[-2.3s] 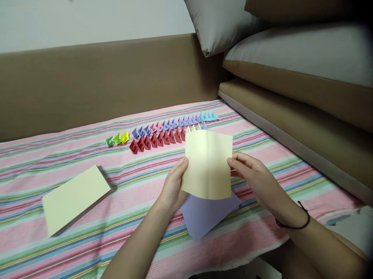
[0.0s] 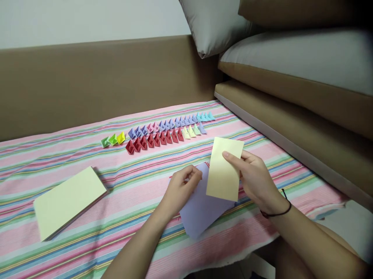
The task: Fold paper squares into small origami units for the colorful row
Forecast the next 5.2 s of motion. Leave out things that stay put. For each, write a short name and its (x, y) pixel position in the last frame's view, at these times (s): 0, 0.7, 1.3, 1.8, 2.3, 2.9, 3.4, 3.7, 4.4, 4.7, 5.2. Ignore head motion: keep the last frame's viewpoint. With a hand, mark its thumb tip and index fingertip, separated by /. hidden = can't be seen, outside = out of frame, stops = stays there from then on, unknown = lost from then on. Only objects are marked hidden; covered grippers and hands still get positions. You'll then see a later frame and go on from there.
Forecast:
pale yellow paper square: (224, 169) (212, 208) (209, 177) (207, 168) (208, 163) (207, 149) (184, 161) (188, 168) (192, 172) stops
left hand: (203, 174)/(204, 182) (212, 184)/(213, 195) (197, 167)/(200, 173) (204, 171)/(208, 160) (187, 161)/(190, 167) (180, 157)/(183, 160) (187, 167)/(184, 153) (196, 169)/(192, 161) (200, 171)/(194, 164) stops
right hand: (224, 153)/(221, 156) (211, 178)/(213, 182) (225, 158)/(218, 164) (205, 178)/(219, 182) (220, 159)/(216, 158) (224, 159)/(222, 164) (204, 181)/(200, 172) (207, 175)/(209, 164) (207, 180)/(209, 173) (207, 181)/(208, 174) (207, 181)/(208, 176)

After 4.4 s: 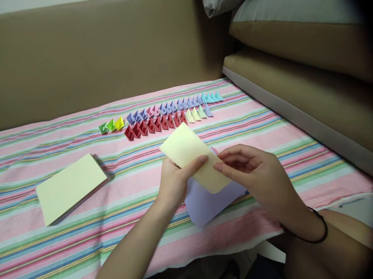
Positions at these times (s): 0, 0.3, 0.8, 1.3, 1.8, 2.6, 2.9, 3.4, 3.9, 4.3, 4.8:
pale yellow paper square: (196, 158) (197, 159) (197, 159) (196, 159) (186, 153) (186, 155) (187, 155) (187, 156) (187, 156) (191, 159) (200, 163)
left hand: (206, 157)/(199, 149) (207, 156)/(200, 150) (207, 156)/(199, 150) (206, 156)/(199, 149) (190, 146)/(185, 142) (190, 146)/(185, 143) (190, 147)/(185, 144) (190, 147)/(185, 144) (191, 148)/(184, 143) (202, 153)/(194, 149) (213, 159)/(205, 155)
right hand: (215, 167)/(218, 158) (215, 168)/(216, 160) (215, 168)/(216, 162) (216, 169)/(216, 161) (210, 168)/(211, 179) (210, 169)/(213, 179) (210, 169)/(213, 180) (210, 169)/(212, 180) (210, 170)/(212, 181) (215, 164)/(210, 161) (216, 161)/(215, 164)

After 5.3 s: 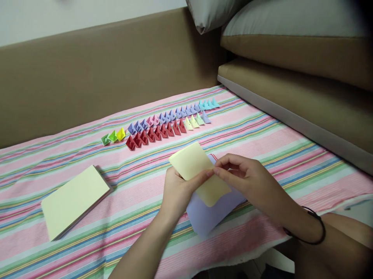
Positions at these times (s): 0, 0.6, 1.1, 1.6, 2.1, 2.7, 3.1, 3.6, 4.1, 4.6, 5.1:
pale yellow paper square: (200, 174) (214, 166) (217, 167) (214, 172) (214, 172) (213, 173) (214, 174) (212, 165) (212, 160) (212, 155) (215, 148)
left hand: (214, 170)/(207, 166) (205, 168)/(202, 164) (207, 168)/(204, 162) (204, 165)/(206, 160) (196, 161)/(199, 165) (187, 154)/(189, 160) (182, 155)/(183, 164) (204, 163)/(211, 166) (212, 169)/(215, 164) (216, 175)/(217, 169) (217, 180)/(214, 173)
right hand: (215, 169)/(214, 174) (223, 159)/(225, 162) (225, 157)/(225, 163) (224, 161)/(224, 166) (223, 161)/(224, 167) (222, 164)/(223, 170) (220, 164)/(221, 171) (223, 157)/(221, 161) (224, 153)/(222, 158) (225, 150)/(222, 153) (228, 146)/(227, 150)

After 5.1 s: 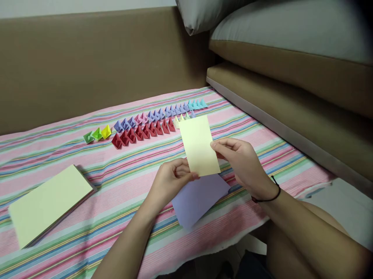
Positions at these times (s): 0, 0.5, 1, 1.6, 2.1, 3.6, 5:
pale yellow paper square: (199, 146) (189, 164) (187, 164) (195, 168) (199, 197) (215, 177) (198, 172)
left hand: (201, 176)/(199, 170) (176, 150)/(197, 169) (181, 157)/(188, 151) (189, 162)/(191, 163) (198, 175)/(200, 185) (186, 173)/(187, 180) (190, 166)/(193, 163)
right hand: (211, 145)/(210, 148) (218, 159)/(209, 162) (207, 161)/(204, 150) (209, 157)/(209, 162) (206, 169)/(202, 171) (224, 153)/(226, 158) (201, 164)/(196, 167)

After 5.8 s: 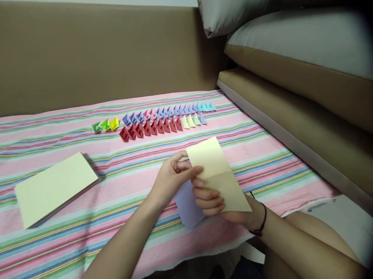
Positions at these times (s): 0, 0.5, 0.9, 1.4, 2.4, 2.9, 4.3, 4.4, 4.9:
pale yellow paper square: (217, 174) (202, 167) (208, 164) (209, 165) (206, 159) (205, 157) (206, 168) (207, 168) (209, 155)
left hand: (205, 168)/(200, 157) (194, 161)/(191, 157) (195, 160)/(189, 151) (209, 167)/(217, 162) (191, 158)/(198, 155) (182, 150)/(179, 144) (201, 172)/(205, 168) (198, 170)/(203, 169) (178, 154)/(179, 149)
right hand: (199, 180)/(204, 187) (217, 159)/(204, 169) (219, 159)/(216, 165) (209, 169)/(216, 174) (225, 154)/(220, 150) (233, 149)/(230, 140) (216, 171)/(209, 170) (218, 170)/(212, 169) (235, 150)/(234, 149)

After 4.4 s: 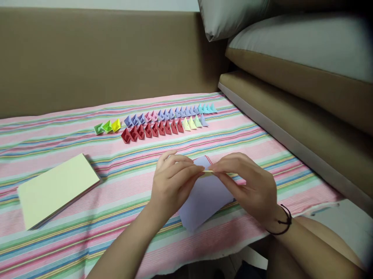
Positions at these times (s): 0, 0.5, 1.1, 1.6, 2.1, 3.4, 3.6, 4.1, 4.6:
pale yellow paper square: (208, 171) (211, 158) (205, 168) (207, 168) (214, 156) (207, 162) (208, 160) (205, 172) (202, 196)
left hand: (199, 172)/(205, 172) (179, 156)/(180, 151) (195, 169)/(201, 171) (195, 169)/(202, 169) (178, 149)/(186, 152) (203, 171)/(203, 171) (198, 167)/(201, 164) (183, 165)/(184, 167) (192, 216)/(199, 209)
right hand: (219, 173)/(213, 172) (237, 153)/(236, 152) (216, 170)/(210, 169) (217, 168)/(214, 167) (232, 151)/(228, 152) (217, 164)/(208, 154) (226, 155)/(219, 153) (229, 177)/(217, 177) (226, 206)/(217, 207)

